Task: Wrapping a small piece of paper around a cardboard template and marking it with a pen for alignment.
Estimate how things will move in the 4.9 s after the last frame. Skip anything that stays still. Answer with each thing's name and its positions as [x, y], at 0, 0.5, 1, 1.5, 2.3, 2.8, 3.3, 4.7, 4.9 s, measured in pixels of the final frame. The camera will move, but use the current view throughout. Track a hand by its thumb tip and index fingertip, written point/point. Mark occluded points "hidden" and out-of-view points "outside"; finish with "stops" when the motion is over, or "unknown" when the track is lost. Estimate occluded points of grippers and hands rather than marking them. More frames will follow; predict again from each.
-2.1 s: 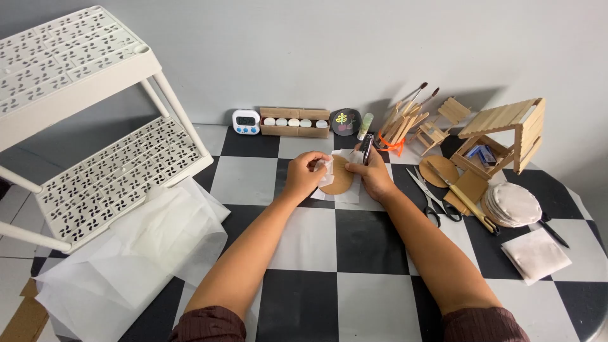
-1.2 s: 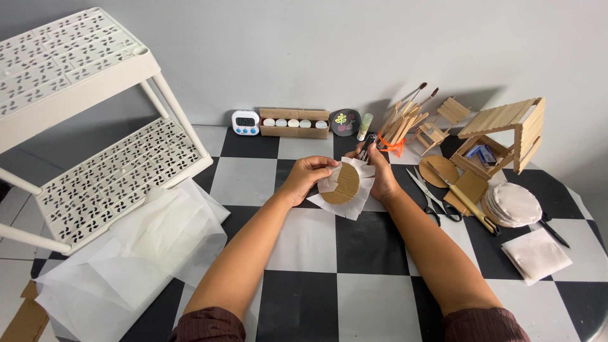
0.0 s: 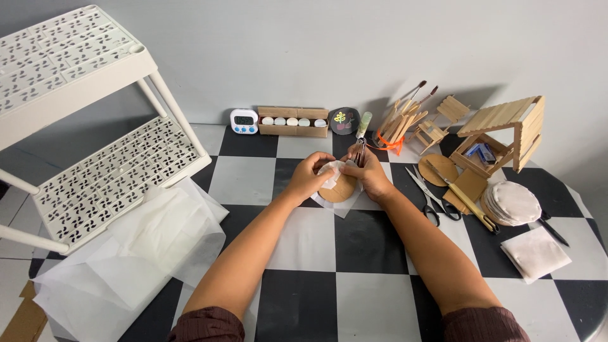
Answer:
cardboard disc with white paper wrap: [337, 184] [337, 180] [336, 182] [336, 184] [337, 186] [335, 189] [335, 191] [333, 170] [332, 170]
metal and orange stapler: [359, 154] [364, 147] [356, 145] [348, 147] [345, 151] [345, 151] [345, 152] [363, 147] [363, 147]
left hand: [334, 172]/[334, 161] [334, 168]/[332, 170] [334, 171]/[332, 172] [335, 172]/[333, 174] [336, 175]/[335, 175] [343, 174]/[335, 170] [343, 175]/[336, 171] [324, 156]/[323, 153] [324, 157]/[323, 151]
right hand: [339, 169]/[348, 156] [355, 159]/[358, 146] [357, 151]/[353, 136] [349, 153]/[346, 140] [345, 155]/[342, 145] [342, 159]/[341, 146] [341, 161]/[341, 148] [336, 163]/[353, 147] [337, 163]/[353, 147]

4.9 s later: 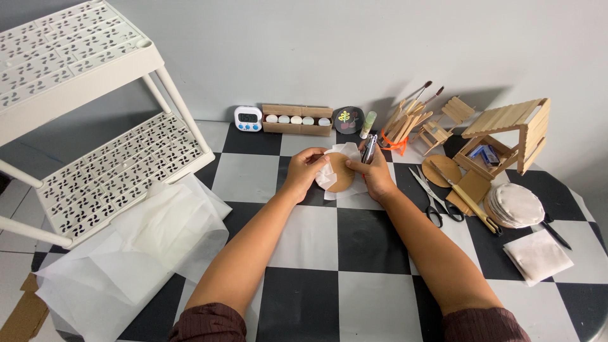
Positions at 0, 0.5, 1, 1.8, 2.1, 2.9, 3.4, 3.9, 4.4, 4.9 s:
cardboard disc with white paper wrap: [337, 172] [338, 174] [340, 175] [341, 179] [343, 180] [344, 185] [343, 187] [341, 183] stops
left hand: [329, 159]/[328, 152] [327, 163]/[330, 155] [328, 163]/[331, 157] [328, 170]/[336, 159] [329, 171]/[336, 162] [328, 171]/[336, 166] [330, 172]/[338, 167] [335, 169]/[336, 159] [331, 165]/[332, 163] [331, 169]/[331, 165]

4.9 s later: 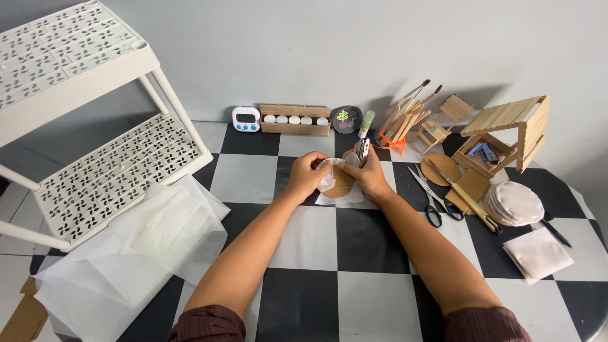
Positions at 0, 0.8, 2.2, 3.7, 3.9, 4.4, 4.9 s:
metal and orange stapler: [364, 151] [364, 151] [353, 149] stops
left hand: [329, 166]/[329, 162] [335, 168]/[332, 165] [337, 169]/[335, 165] [341, 168]/[338, 164] [337, 169]/[338, 162] [346, 172]/[339, 164] [346, 178]/[341, 161]
right hand: [338, 167]/[353, 152] [344, 162]/[354, 149] [344, 152]/[348, 137] [345, 153]/[347, 142] stops

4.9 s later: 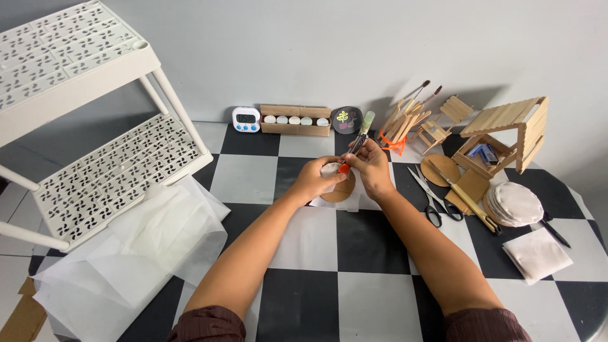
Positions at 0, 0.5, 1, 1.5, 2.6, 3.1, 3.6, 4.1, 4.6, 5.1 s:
cardboard disc with white paper wrap: [340, 187] [337, 174] [335, 171] [334, 171] [336, 175] [337, 176] [337, 178] [337, 179] [338, 182] [341, 185]
metal and orange stapler: [353, 150] [375, 147] [365, 149] [365, 150] [365, 151] [366, 151] [364, 151] [364, 152] [363, 152] [359, 153]
left hand: [348, 179]/[343, 163] [342, 171]/[337, 156] [336, 166]/[328, 151] [332, 161]/[329, 149] [325, 166]/[332, 159] [326, 166]/[331, 158] [323, 170]/[334, 160] [328, 172]/[332, 154] [328, 173]/[336, 160] [333, 176]/[340, 167]
right hand: [344, 156]/[350, 144] [372, 142]/[375, 136] [349, 155]/[360, 146] [344, 165]/[358, 148] [345, 165]/[358, 149] [346, 165]/[358, 149] [344, 165]/[357, 151] [344, 166]/[357, 151] [344, 167]/[356, 152] [341, 167]/[351, 154]

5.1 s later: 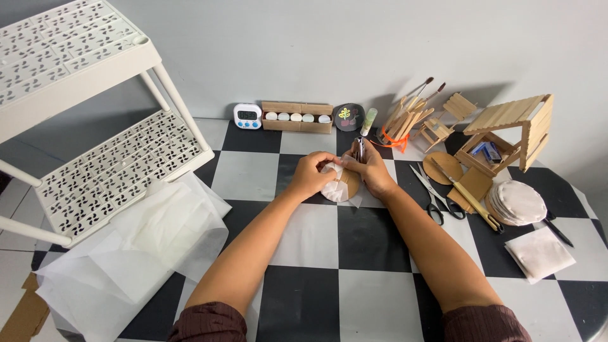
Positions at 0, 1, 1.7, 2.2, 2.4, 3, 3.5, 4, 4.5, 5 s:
cardboard disc with white paper wrap: [341, 182] [338, 178] [340, 178] [341, 181] [342, 182] [343, 185] [340, 187] [339, 186] [336, 175] [331, 161]
metal and orange stapler: [359, 150] [360, 151] [372, 148] [363, 145] [357, 148] [351, 151] [350, 151] [351, 150] [364, 145] [368, 149]
left hand: [333, 173]/[340, 164] [335, 167]/[335, 152] [335, 170]/[332, 168] [338, 174]/[333, 173] [339, 174]/[334, 174] [338, 175]/[335, 172] [348, 174]/[340, 160] [346, 174]/[341, 156] [340, 178]/[340, 154] [325, 160]/[319, 147]
right hand: [341, 164]/[351, 151] [339, 165]/[349, 152] [367, 144]/[371, 136] [369, 138]/[365, 133] [357, 141]/[354, 135] [348, 146]/[347, 142] [344, 149]/[344, 144] [344, 149]/[345, 147] [370, 135]/[366, 135] [361, 139]/[366, 140]

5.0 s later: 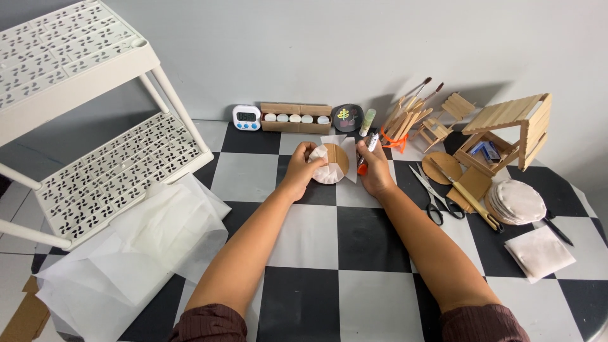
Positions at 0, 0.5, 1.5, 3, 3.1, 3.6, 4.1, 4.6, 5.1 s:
cardboard disc with white paper wrap: [331, 162] [333, 162] [332, 165] [337, 170] [338, 171] [338, 172] [340, 172] [344, 182] [342, 177]
left hand: [325, 162]/[319, 149] [327, 156]/[324, 141] [324, 155]/[327, 147] [323, 166]/[331, 149] [325, 166]/[332, 153] [323, 168]/[332, 157] [324, 165]/[330, 154] [327, 175]/[337, 162] [331, 164]/[334, 161]
right hand: [361, 141]/[366, 142] [341, 160]/[357, 145] [339, 163]/[355, 148] [342, 159]/[352, 147] [343, 159]/[352, 148] [344, 158]/[352, 148] [373, 136]/[364, 138] [338, 163]/[347, 146] [340, 161]/[351, 144]

